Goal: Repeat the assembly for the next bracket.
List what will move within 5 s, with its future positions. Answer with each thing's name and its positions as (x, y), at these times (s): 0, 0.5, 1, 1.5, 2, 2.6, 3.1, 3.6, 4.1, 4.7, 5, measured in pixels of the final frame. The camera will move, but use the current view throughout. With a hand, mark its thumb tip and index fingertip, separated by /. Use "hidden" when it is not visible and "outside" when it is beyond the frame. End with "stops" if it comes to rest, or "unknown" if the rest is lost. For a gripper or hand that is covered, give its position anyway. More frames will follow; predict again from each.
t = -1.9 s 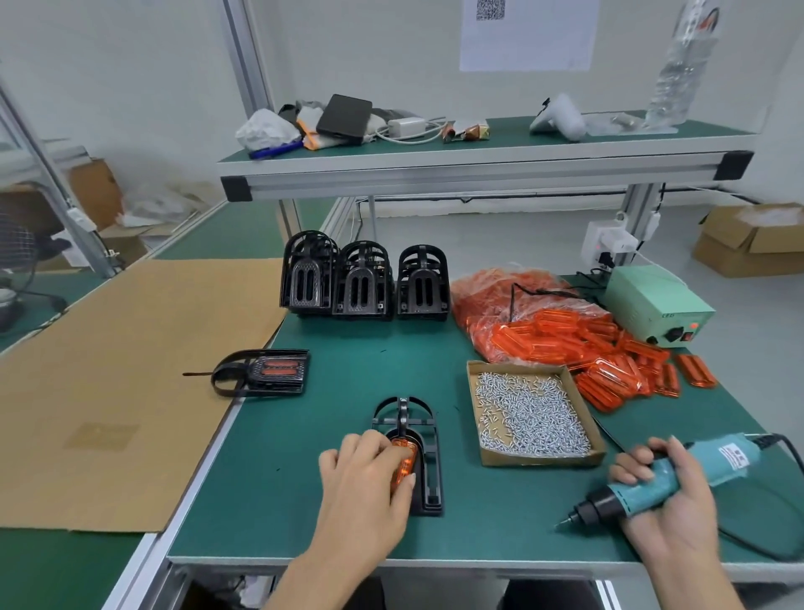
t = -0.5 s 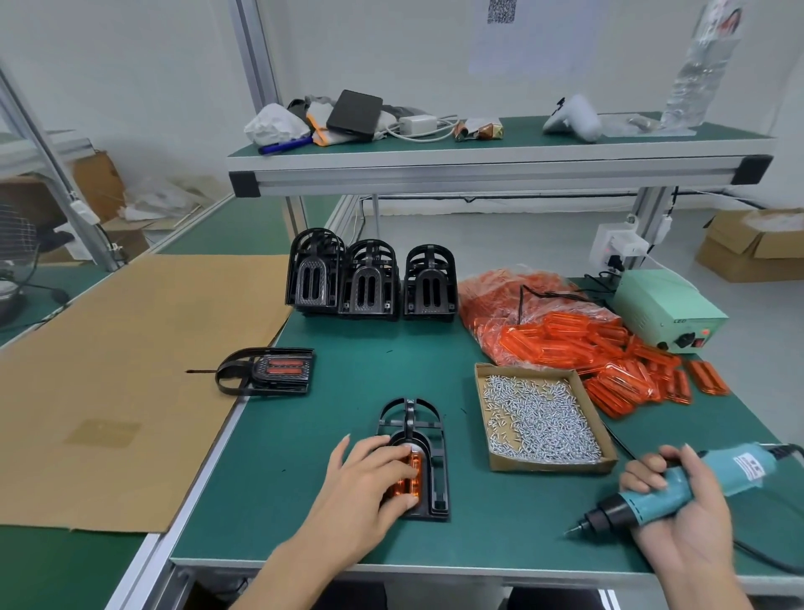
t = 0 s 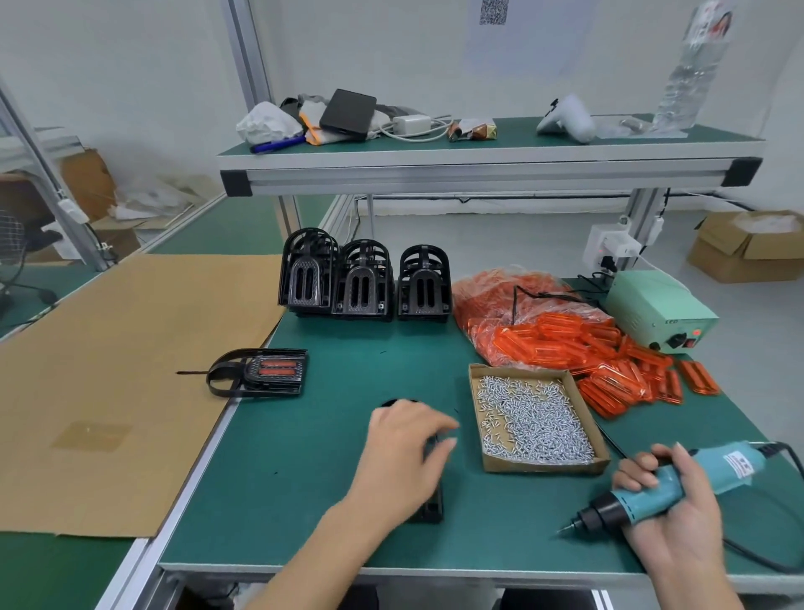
teal electric screwdriver: (675, 485) (675, 490) (670, 462) (569, 389) (561, 390) (531, 382) (469, 351) (433, 357) (415, 358) (407, 357) (404, 361)
small silver screw: hidden hidden (504, 386) (444, 433) (436, 438) (412, 440) hidden hidden hidden hidden hidden
left hand: (452, 441)/(456, 433) (506, 432)/(509, 437) (502, 392)/(508, 399) (440, 446)/(439, 441) (425, 446)/(434, 444) (404, 436)/(416, 448) (398, 440)/(401, 438) (412, 448)/(401, 452) (407, 452)/(398, 448) (408, 512)/(397, 497) (409, 516)/(398, 500)
right hand: (666, 446)/(658, 456) (670, 448)/(659, 458) (656, 418)/(654, 431) (566, 345)/(560, 360) (552, 345)/(545, 360) (518, 340)/(511, 355) (436, 323)/(444, 334) (401, 343)/(404, 354) (382, 349)/(385, 362) (372, 356)/(380, 374) (369, 362)/(377, 377)

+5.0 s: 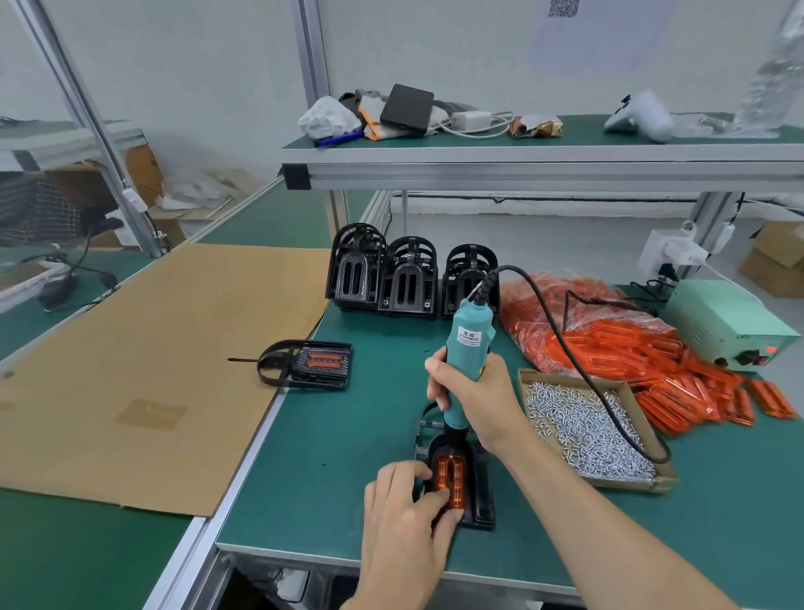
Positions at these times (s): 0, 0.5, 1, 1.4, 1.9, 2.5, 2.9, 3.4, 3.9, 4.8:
teal electric screwdriver: (465, 362) (515, 352) (776, 515) (742, 532) (729, 527) (705, 446) (639, 418) (622, 420) stops
black plastic bracket: (455, 467) (455, 467) (478, 440) stops
orange reflector insert: (450, 482) (450, 482) (483, 457) (475, 453) stops
small silver screw: hidden hidden hidden hidden hidden hidden (493, 475) (507, 502) (504, 501) hidden
left hand: (458, 519)/(447, 502) (459, 520)/(447, 500) (496, 457)/(492, 448) (556, 431)/(566, 434) (579, 420)/(567, 424) (509, 474)/(519, 466) (492, 460)/(490, 504) (518, 508)/(478, 515) (524, 519)/(479, 511) (519, 511)/(477, 499)
right hand: (429, 361)/(436, 377) (472, 338)/(481, 346) (775, 470)/(760, 478) (746, 487)/(725, 492) (720, 478)/(715, 489) (686, 398)/(689, 413) (620, 370)/(621, 386) (597, 374)/(597, 389) (603, 373)/(601, 386) (605, 372)/(599, 385)

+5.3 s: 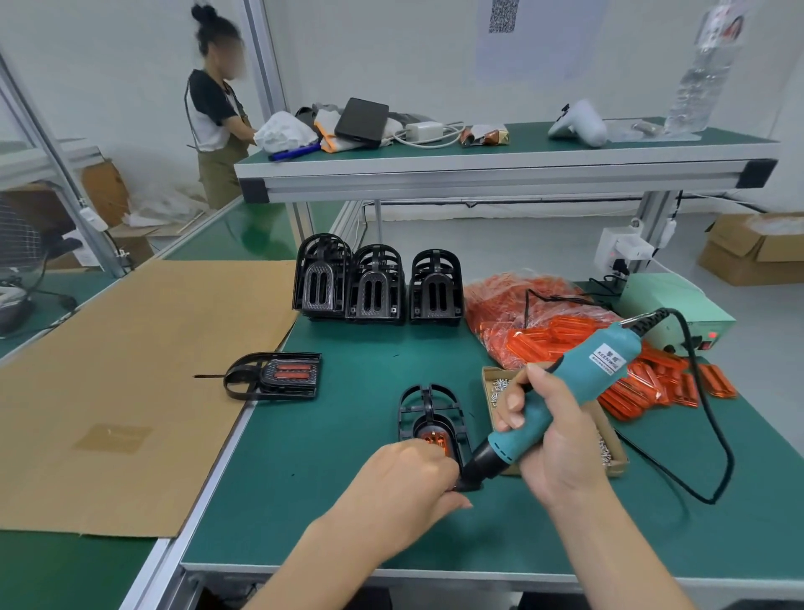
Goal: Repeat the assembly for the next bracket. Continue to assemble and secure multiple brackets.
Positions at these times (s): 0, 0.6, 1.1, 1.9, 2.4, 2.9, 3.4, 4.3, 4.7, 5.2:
teal electric screwdriver: (555, 400) (542, 367) (484, 365) (461, 376) (440, 378) (440, 383) (472, 361) (649, 498) (642, 498) (636, 498)
black plastic bracket: (435, 436) (435, 436) (435, 436) (435, 436) (435, 436) (435, 436) (435, 436) (406, 398) (367, 426) (317, 367)
orange reflector insert: (437, 445) (437, 445) (437, 445) (437, 445) (437, 445) (437, 445) (437, 445) (388, 440) (369, 438) (327, 371)
left hand: (473, 494)/(442, 482) (460, 459)/(430, 465) (442, 463)/(442, 459) (445, 476)/(443, 472) (442, 477)/(439, 469) (440, 477)/(438, 468) (442, 477)/(440, 471) (419, 429)/(398, 442) (331, 437)/(318, 450) (299, 403)/(305, 407)
right hand: (523, 367)/(523, 377) (503, 334)/(510, 348) (449, 345)/(456, 357) (427, 363)/(432, 376) (403, 374)/(415, 393) (403, 383)/(413, 403) (432, 353)/(435, 361) (647, 453)/(636, 464) (647, 456)/(633, 465) (640, 452)/(627, 461)

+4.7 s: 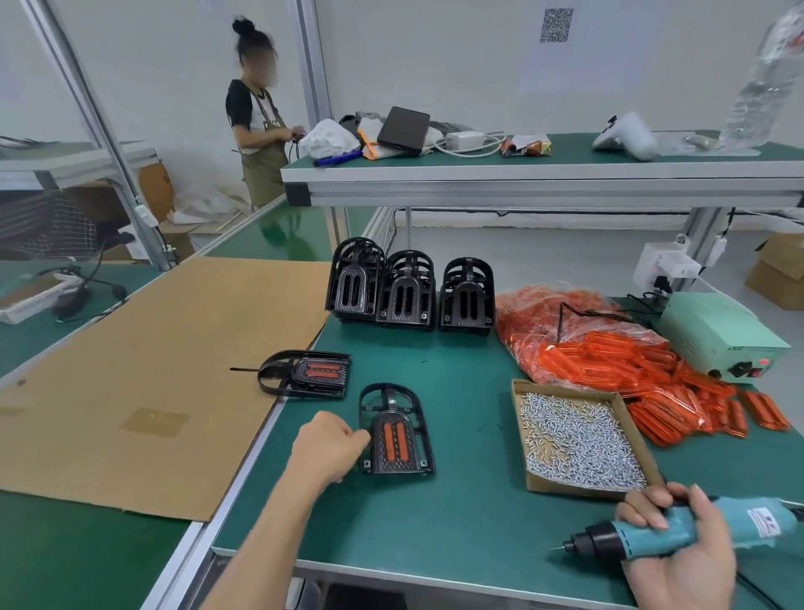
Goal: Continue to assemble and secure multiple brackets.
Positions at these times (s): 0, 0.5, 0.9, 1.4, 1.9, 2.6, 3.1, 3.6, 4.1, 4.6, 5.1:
teal electric screwdriver: (682, 529) (675, 529) (679, 527) (677, 529) (678, 526) (699, 517) (691, 521) (683, 526) (675, 530) stops
black plastic bracket: (394, 430) (349, 368) (302, 362) stops
orange reflector insert: (396, 441) (358, 373) (319, 362) (323, 366) (322, 364) hidden hidden (325, 362) stops
black plastic bracket: (356, 277) (356, 277) (356, 277) (356, 277) (356, 277) (359, 272) (367, 297) (377, 328) (389, 368) (456, 463) (462, 461)
left hand: (358, 437)/(346, 449) (329, 402)/(334, 406) (314, 378)/(294, 384) (318, 376)/(285, 395) (296, 366)/(277, 382) (384, 290)/(383, 278) unknown
right hand: (688, 485)/(673, 493) (681, 480)/(666, 489) (673, 476)/(661, 487) (680, 485)/(665, 493) (682, 484)/(666, 492) (653, 461)/(600, 429) unknown

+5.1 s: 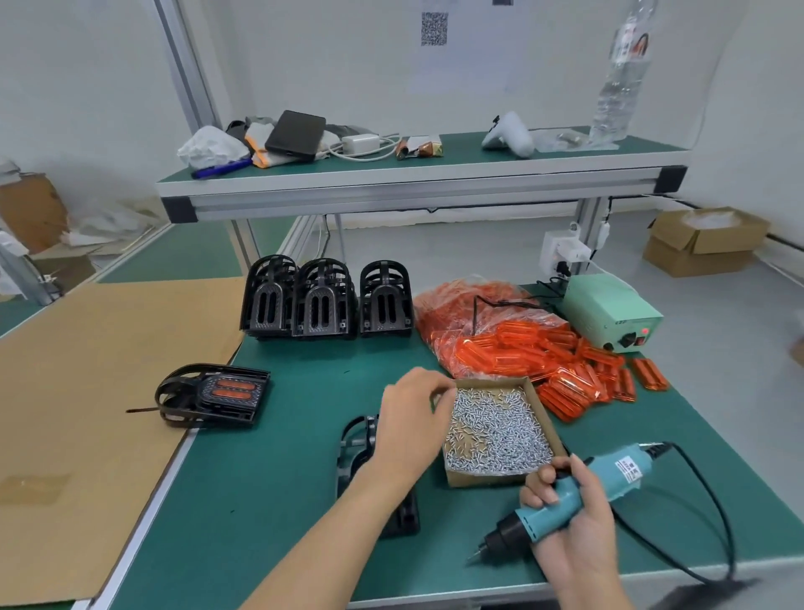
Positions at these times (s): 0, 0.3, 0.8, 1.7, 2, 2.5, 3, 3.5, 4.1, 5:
teal electric screwdriver: (574, 499) (572, 500) (568, 496) (572, 500) (572, 499) (573, 499) (572, 497) (573, 500) (569, 492) (539, 413)
left hand: (451, 390)/(455, 391) (493, 353)/(500, 347) (490, 361)/(479, 346) (349, 507)/(355, 503) (360, 523)/(368, 504) (382, 522)/(382, 493) (421, 462)/(420, 456) (465, 451)/(471, 454) (460, 451)/(468, 454) (401, 435)/(408, 448)
right hand: (563, 455)/(555, 465) (557, 455)/(551, 464) (556, 452)/(547, 460) (561, 455)/(554, 467) (561, 454)/(555, 467) (559, 453)/(552, 465) (560, 453)/(555, 467) (562, 455)/(554, 466) (560, 450)/(555, 462) (539, 365)/(531, 380)

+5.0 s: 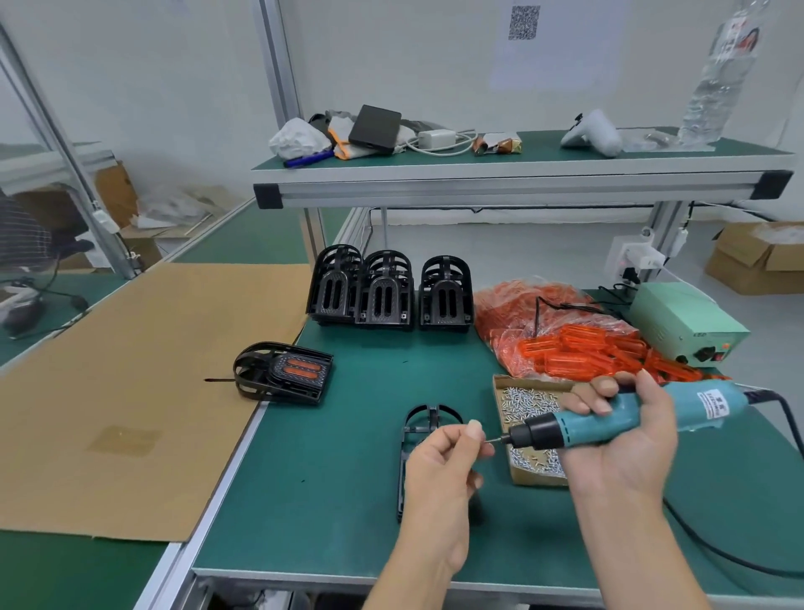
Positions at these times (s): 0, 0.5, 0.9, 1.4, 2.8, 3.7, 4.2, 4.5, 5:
teal electric screwdriver: (628, 416) (616, 418) (588, 411) (503, 373) (455, 368) (439, 373) (440, 373) (437, 374) (479, 352)
small silver screw: (490, 441) (474, 441) (452, 451) hidden hidden hidden hidden hidden hidden
left hand: (479, 424)/(484, 438) (463, 433)/(470, 443) (447, 445)/(455, 463) (433, 464)/(433, 460) (440, 457)/(437, 453) (454, 532)/(446, 499) (453, 532)/(444, 501) (454, 530)/(444, 502) (455, 520)/(443, 490)
right hand: (628, 368)/(622, 381) (610, 372)/(604, 384) (573, 369)/(563, 383) (467, 348)/(472, 361) (424, 357)/(427, 374) (406, 369)/(414, 388) (404, 371)/(413, 394) (399, 374)/(405, 388) (438, 346)/(444, 352)

